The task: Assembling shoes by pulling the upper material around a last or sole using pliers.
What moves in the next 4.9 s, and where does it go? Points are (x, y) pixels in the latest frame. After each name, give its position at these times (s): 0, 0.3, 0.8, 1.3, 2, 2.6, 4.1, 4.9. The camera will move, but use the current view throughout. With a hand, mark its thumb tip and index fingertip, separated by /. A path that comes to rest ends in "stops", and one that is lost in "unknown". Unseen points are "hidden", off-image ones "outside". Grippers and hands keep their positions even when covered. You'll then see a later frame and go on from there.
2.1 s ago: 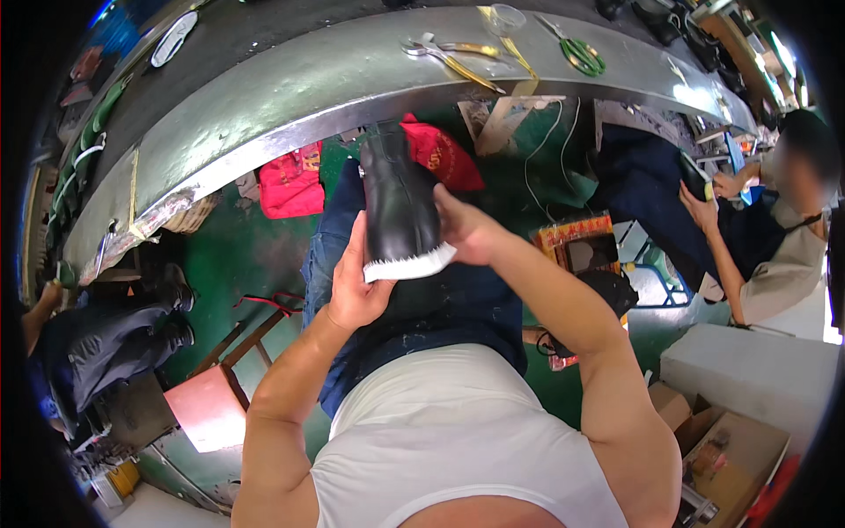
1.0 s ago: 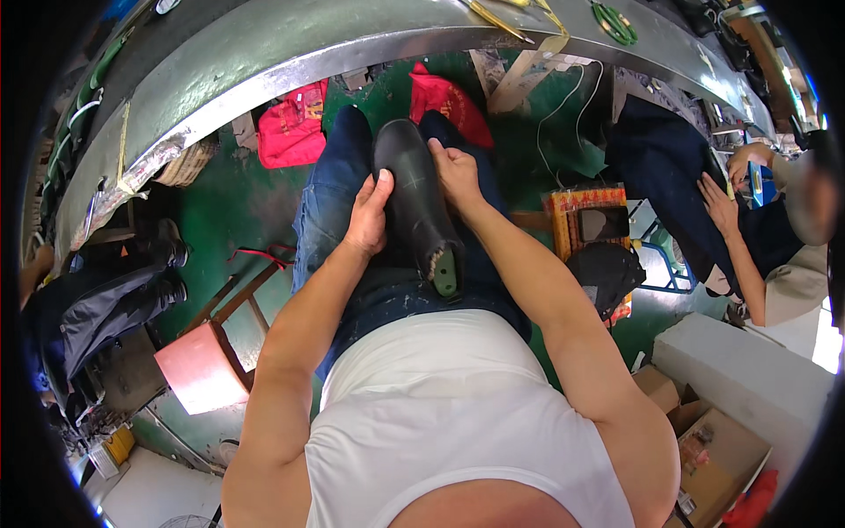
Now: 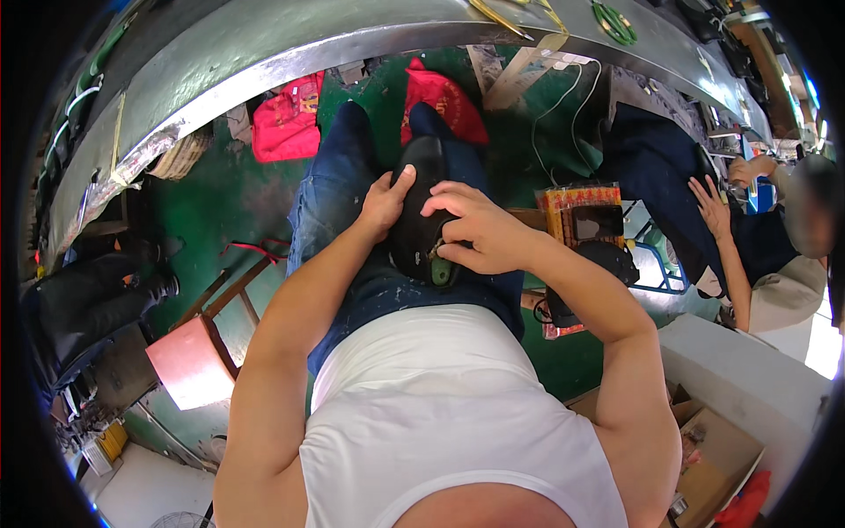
black ankle boot on green last with rope loop: (420, 211) (414, 209) (413, 201) (415, 194) (401, 184) (425, 185) (441, 139) (412, 186)
lasting pliers with yellow handles: (494, 13) (494, 13) (494, 13) (494, 13) (494, 13) (494, 13) (494, 13) outside
left hand: (409, 164)/(413, 178) (400, 163)/(408, 180) (385, 145)/(419, 164) (374, 165)/(393, 175) (354, 159)/(393, 165) (394, 154)/(417, 165) (410, 100)/(449, 123) (417, 182)/(402, 159)
right hand: (444, 259)/(460, 246) (431, 258)/(444, 244) (461, 160)/(443, 175) (430, 173)/(405, 185) (412, 176)/(393, 189) (429, 187)/(414, 194) (438, 177)/(451, 100) (451, 9)/outside

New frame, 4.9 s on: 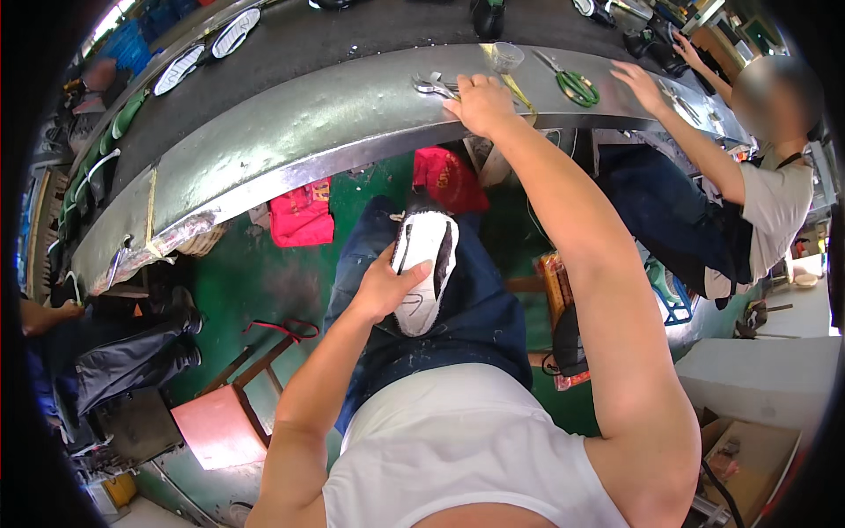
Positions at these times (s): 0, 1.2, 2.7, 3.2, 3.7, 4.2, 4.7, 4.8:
black ankle boot on green last with rope loop: (424, 268) (444, 272) (438, 268) (437, 271) (443, 263) (429, 239) (440, 281) (442, 275)
lasting pliers with yellow handles: (452, 90) (466, 285) (472, 263) (446, 253) (446, 285) (498, 276) (500, 266) (501, 273)
left hand: (428, 264)/(414, 245) (441, 316)/(410, 268) (428, 278)/(425, 244) (416, 286)/(394, 266) (434, 316)/(404, 258) (401, 236)/(384, 207) (461, 261)/(445, 230) (445, 293)/(424, 243)
right hand: (441, 105)/(464, 83) (485, 304)/(498, 301) (477, 286)/(487, 288) (455, 274)/(467, 278) (458, 299)/(462, 294) (496, 281)/(483, 292) (495, 294)/(494, 291) (498, 300)/(498, 294)

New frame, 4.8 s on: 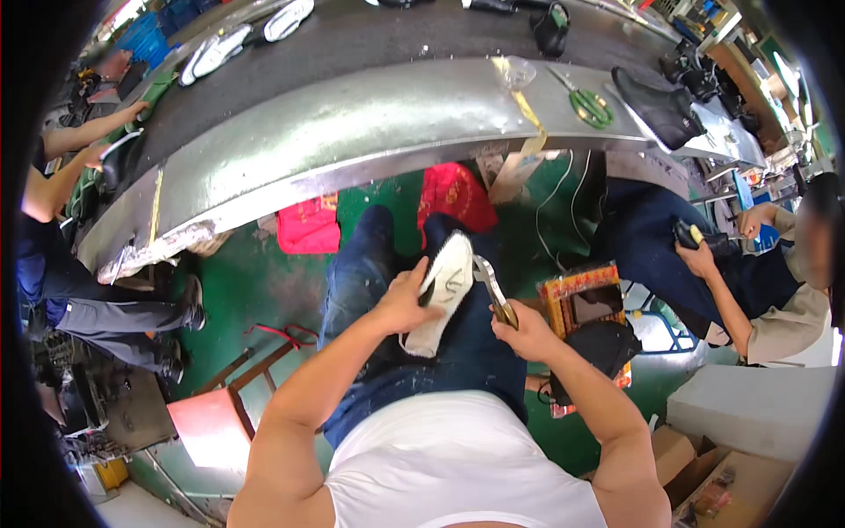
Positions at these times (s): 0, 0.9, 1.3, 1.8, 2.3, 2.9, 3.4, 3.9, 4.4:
lasting pliers with yellow handles: (496, 296) (471, 310) (475, 308) (475, 302) (477, 316) (463, 287) (482, 290) (459, 251) (456, 277)
left hand: (439, 311)/(421, 259) (415, 313)/(414, 296) (428, 319)/(426, 317) (421, 293)/(421, 276) (440, 319)/(424, 266) (433, 303)/(405, 262) (428, 290)/(429, 257) (432, 296)/(425, 261) (443, 292)/(406, 261)
right hand: (493, 322)/(494, 316) (486, 339)/(482, 326) (495, 333)/(509, 327) (504, 318)/(520, 306) (493, 321)/(490, 305) (467, 308)/(479, 315) (487, 304)/(481, 314) (466, 259)/(480, 281) (462, 297)/(477, 295)

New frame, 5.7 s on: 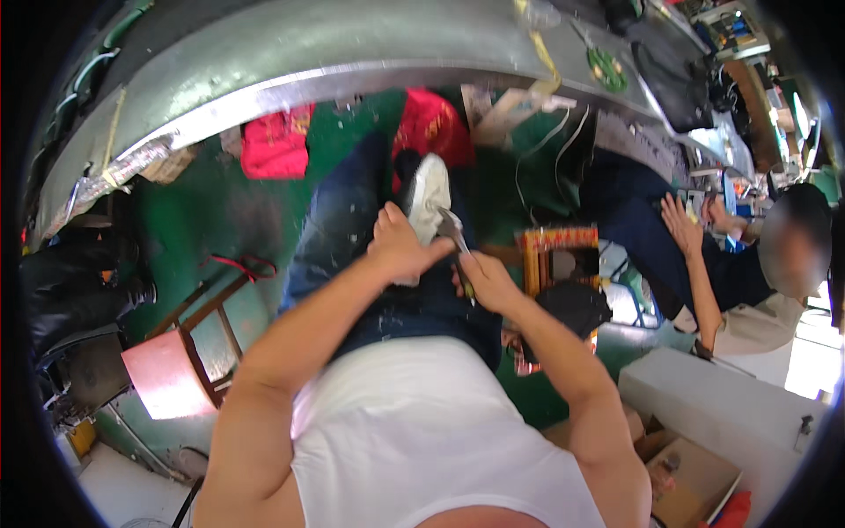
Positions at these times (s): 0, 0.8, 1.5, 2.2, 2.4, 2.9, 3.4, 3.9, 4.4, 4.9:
black ankle boot on green last with rope loop: (424, 209) (364, 54) (390, 162) (397, 221) (390, 225) (397, 216) (392, 227) (394, 225) (444, 8) outside
lasting pliers with yellow handles: (458, 243) (466, 244) (500, 221) (447, 244) (424, 255) (464, 31) stops
left hand: (438, 248)/(380, 198) (318, 50)/(379, 45) (329, 154)/(397, 143) (364, 220)/(396, 219) (367, 221)/(393, 221) (357, 199)/(405, 205) (360, 198)/(386, 212) (367, 195)/(388, 199) (380, 60)/(377, 19) outside
right hand: (460, 255)/(455, 272) (463, 253)/(458, 269) (504, 248)/(476, 249) (443, 280)/(444, 293) (432, 281)/(434, 298) (460, 117)/(456, 87) (412, 175)/(388, 189) (412, 183)/(402, 177) (528, 98)/(501, 33) outside

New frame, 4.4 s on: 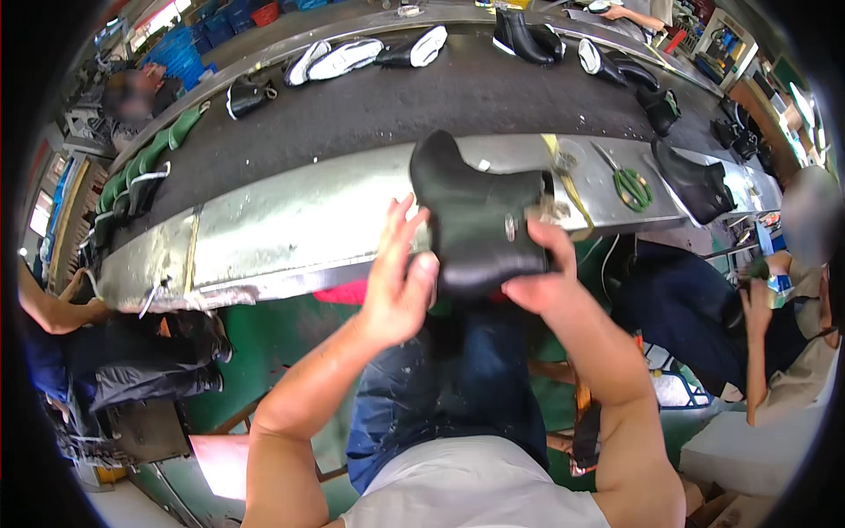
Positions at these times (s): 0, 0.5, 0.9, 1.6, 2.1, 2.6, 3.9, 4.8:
black ankle boot on green last with rope loop: (478, 218) (525, 84) (537, 79) (537, 79) (537, 79) (537, 79) (537, 79) hidden
lasting pliers with yellow handles: (498, 194) (498, 194) (498, 194) (498, 194) (498, 194) (498, 194) (498, 194) (477, 398)
black ankle boot with white insole: (413, 50) (413, 50) (424, 49) (381, 129) (367, 326) (424, 376) (459, 388) (443, 395)
black ankle boot with white insole: (346, 58) (346, 58) (359, 61) (255, 207) (253, 224) stops
left hand: (432, 259)/(423, 213) (325, 113)/(307, 106) (338, 78)/(310, 68) (225, 246)/(199, 232) (400, 403)/(316, 331) (415, 419)/(388, 363) (473, 349)/(473, 327) (430, 355)/(433, 328)
right hand: (553, 291)/(528, 230) (521, 65)/(533, 77) (427, 54)/(441, 58) (408, 96)/(414, 114) (470, 333)/(468, 341) (545, 366)/(552, 365) (493, 224)/(514, 204) (478, 405)/(466, 407)

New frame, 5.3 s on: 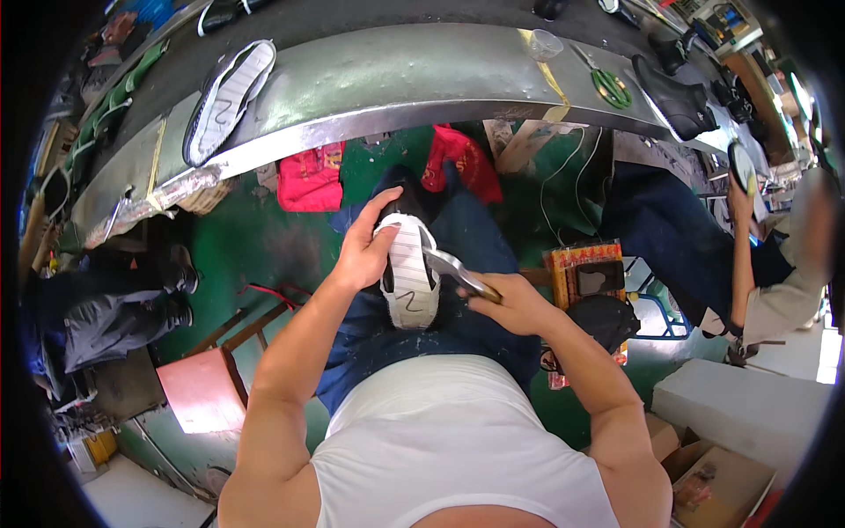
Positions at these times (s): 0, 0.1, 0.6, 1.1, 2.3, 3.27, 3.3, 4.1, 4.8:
lasting pliers with yellow handles: (462, 275) (491, 258) (458, 201) (469, 211) (487, 230) (473, 278) (472, 277) (461, 251) (460, 221)
black ankle boot with white insole: (408, 267) (410, 262) (444, 261) (448, 261) (432, 256) (460, 268) (456, 269) (450, 256) (449, 261)
left hand: (391, 227)/(397, 193) (390, 231)/(396, 187) (445, 305)/(431, 229) (454, 306)/(440, 231) (413, 266)/(411, 263) (441, 295)/(418, 260) (439, 287)/(419, 260) (426, 258)/(414, 237) (441, 272)/(446, 243)
right hand: (470, 298)/(462, 278) (482, 297)/(476, 275) (465, 223)/(440, 239) (472, 234)/(455, 241) (471, 209)/(461, 229) (510, 298)/(504, 280) (510, 303)/(506, 288) (483, 271)/(483, 258) (470, 243)/(481, 246)

